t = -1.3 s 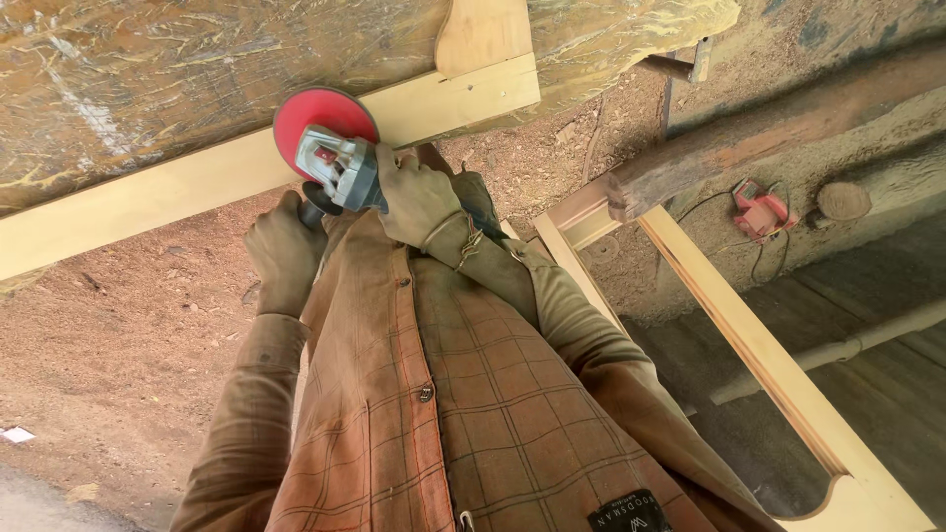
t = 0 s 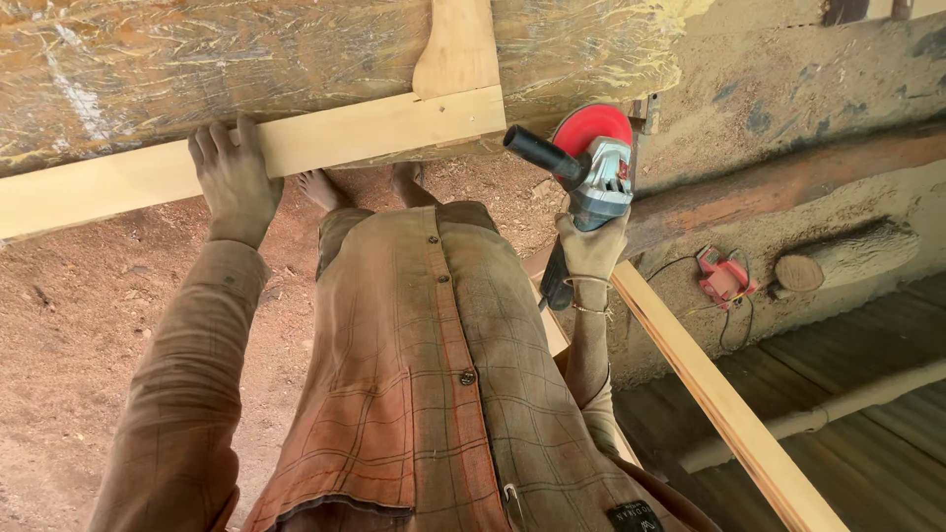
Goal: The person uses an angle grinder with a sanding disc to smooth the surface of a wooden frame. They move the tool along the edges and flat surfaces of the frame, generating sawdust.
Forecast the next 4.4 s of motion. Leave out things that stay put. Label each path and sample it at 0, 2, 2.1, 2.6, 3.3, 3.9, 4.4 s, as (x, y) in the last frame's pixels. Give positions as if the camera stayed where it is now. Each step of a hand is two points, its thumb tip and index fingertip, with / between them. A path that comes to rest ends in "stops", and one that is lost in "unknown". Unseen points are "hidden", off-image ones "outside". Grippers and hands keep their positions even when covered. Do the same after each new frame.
angle grinder with red sanding disc: (599, 180) (614, 40) (596, 49) (357, 49) (198, 91) (586, 64) (562, 57)
light wooden frame with curved end rail: (296, 145) (234, 78) stops
right hand: (564, 211)/(612, 194) (580, 82)/(621, 45) (569, 95)/(611, 56) (375, 111)/(405, 32) (253, 147)/(248, 70) (564, 123)/(606, 89) (548, 112)/(587, 80)

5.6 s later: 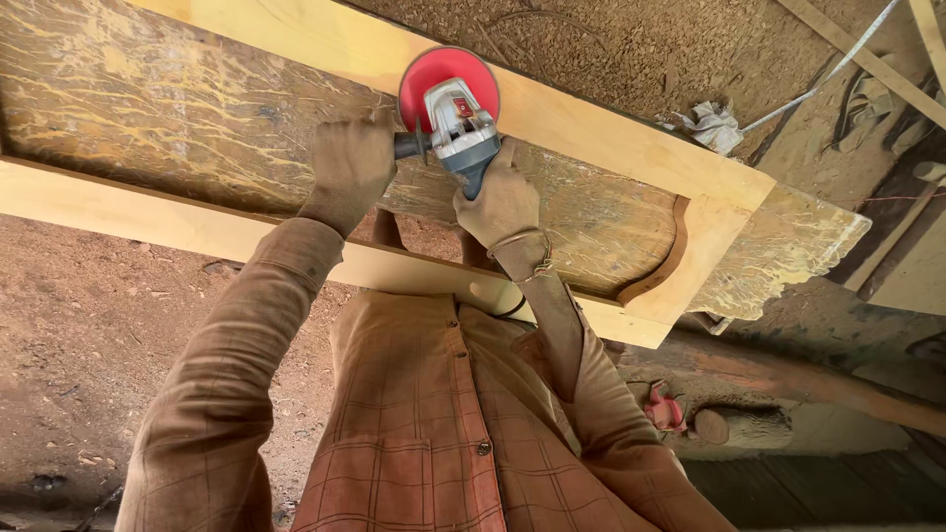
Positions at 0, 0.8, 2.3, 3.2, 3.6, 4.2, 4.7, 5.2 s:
angle grinder with red sanding disc: (461, 127) (718, 190) (505, 170) (655, 149) (572, 117) (385, 68) (599, 177) (633, 168)
left hand: (381, 148)/(372, 136) (670, 161)/(663, 166) (432, 135)/(430, 130) (586, 107)/(596, 104) (489, 85)/(499, 70) (304, 64)/(297, 54) (535, 132)/(542, 122) (560, 121)/(580, 111)
right hand: (462, 187)/(505, 142) (676, 226)/(718, 212) (484, 214)/(543, 190) (622, 188)/(679, 174) (541, 163)/(604, 143) (382, 141)/(441, 98) (558, 223)/(627, 217) (601, 201)/(667, 196)

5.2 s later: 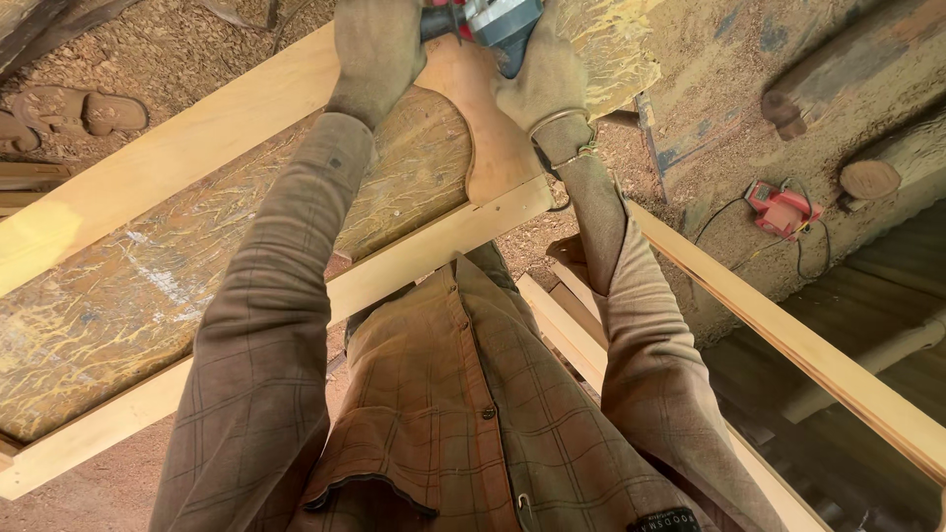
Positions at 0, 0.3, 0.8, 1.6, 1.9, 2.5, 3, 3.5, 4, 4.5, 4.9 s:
angle grinder with red sanding disc: (500, 18) (317, 94) (424, 87) (403, 69) (412, 91) (524, 23) (466, 69) (529, 60) (464, 76) (416, 91) (450, 117)
left hand: (408, 41)/(413, 17) (273, 139)/(254, 136) (352, 114)/(341, 101) (345, 105)/(332, 92) (350, 130)/(341, 117) (431, 40)/(436, 19) (398, 109)/(393, 91) unknown
right hand: (501, 73)/(552, 11) (359, 157)/(371, 84) (428, 151)/(469, 88) (430, 131)/(464, 63) (434, 158)/(467, 86) (519, 87)/(581, 19) (472, 134)/(519, 73) (524, 111)/(587, 50) (472, 134)/(517, 73) (435, 159)/(473, 90) (454, 169)/(494, 128)

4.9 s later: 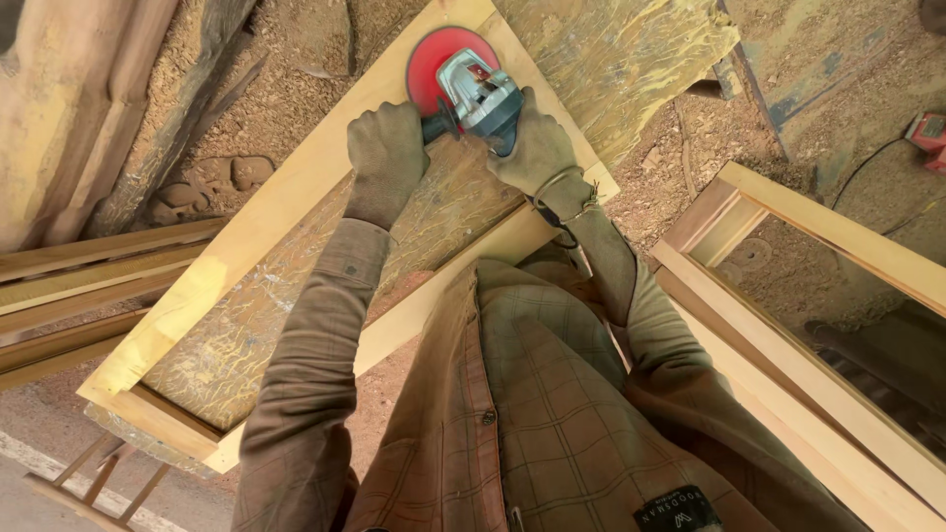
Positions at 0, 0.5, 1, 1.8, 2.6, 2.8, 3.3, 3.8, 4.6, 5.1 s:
angle grinder with red sanding disc: (477, 96) (409, 106) (484, 68) (360, 192) (537, 137) (552, 137) (555, 145) (584, 129) (534, 51) (510, 66)
left hand: (409, 144)/(406, 130) (375, 157)/(366, 142) (414, 111)/(414, 103) (352, 244)/(341, 235) (502, 178)/(484, 173) (506, 183)/(490, 174) (502, 179)/(497, 173) (521, 180)/(513, 163) (467, 101)/(462, 84) (448, 115)/(443, 101)
right hand: (491, 146)/(522, 94) (454, 159)/(470, 90) (501, 132)/(537, 64) (414, 230)/(404, 175) (569, 191)/(592, 130) (570, 190)/(594, 138) (580, 191)/(606, 135) (593, 184)/(626, 129) (548, 95)/(577, 34) (529, 115)/(555, 41)

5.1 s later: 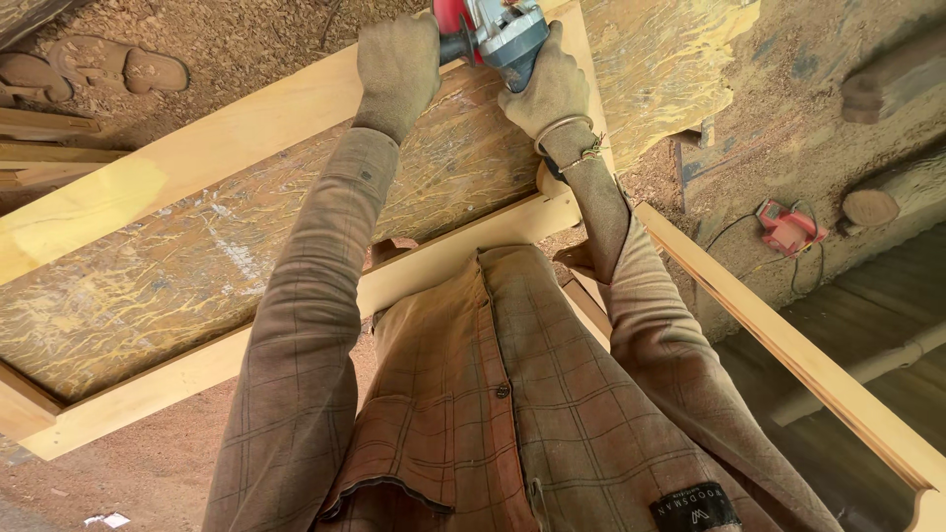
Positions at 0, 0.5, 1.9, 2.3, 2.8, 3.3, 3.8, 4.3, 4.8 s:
angle grinder with red sanding disc: (504, 33) (387, 67) (550, 33) (529, 22) (395, 42) (244, 122) (455, 120) (546, 130) (710, 249)
left hand: (422, 62)/(420, 44) (330, 115)/(325, 104) unknown
right hand: (509, 93)/(557, 24) (417, 133)/(443, 73) (535, 78)/(591, 31) (524, 89)/(572, 41) (420, 109)/(442, 38) (306, 162)/(288, 93) (476, 176)/(512, 123) (562, 203)/(602, 153) (697, 298)/(748, 268)

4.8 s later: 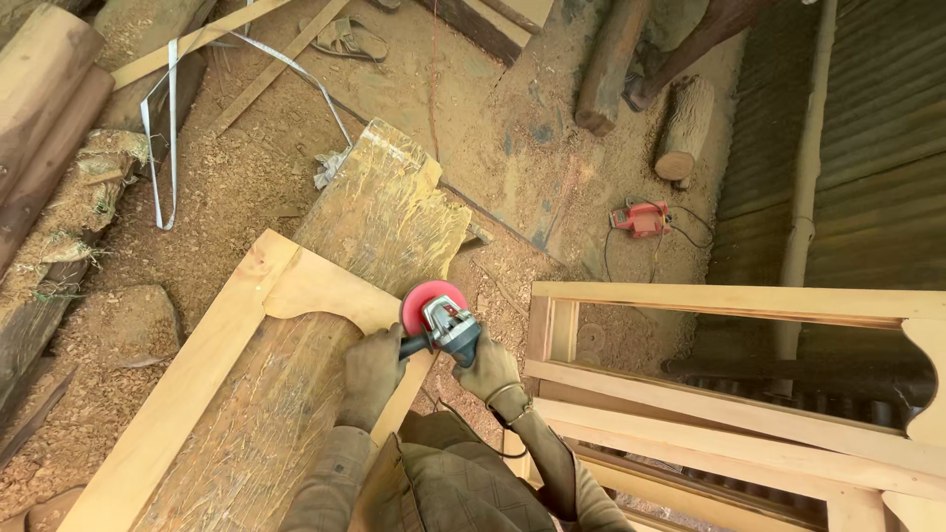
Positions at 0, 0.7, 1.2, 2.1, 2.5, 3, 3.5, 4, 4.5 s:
angle grinder with red sanding disc: (448, 327) (475, 310) (458, 291) (442, 291) (447, 284) (429, 285) (376, 281) (325, 240) (295, 175)
light wooden frame with curved end rail: (163, 421) (163, 421) (163, 421) (163, 421) (163, 421) outside (1, 391) (61, 390) (61, 390)
left hand: (397, 353)/(389, 341) (249, 292)/(192, 260) (229, 287)/(165, 248) (256, 298)/(225, 260) (326, 373)/(294, 330) (326, 348)/(293, 311) (312, 331)/(297, 309) (281, 278)/(275, 271) (249, 222)/(246, 223)
right hand: (458, 366)/(487, 320) (465, 346)/(497, 324) (446, 325)/(477, 306) (429, 326)/(460, 309) (435, 324)/(467, 302) (424, 326)/(454, 295) (384, 319)/(406, 279) (346, 270)/(362, 231) (319, 217)/(333, 168)

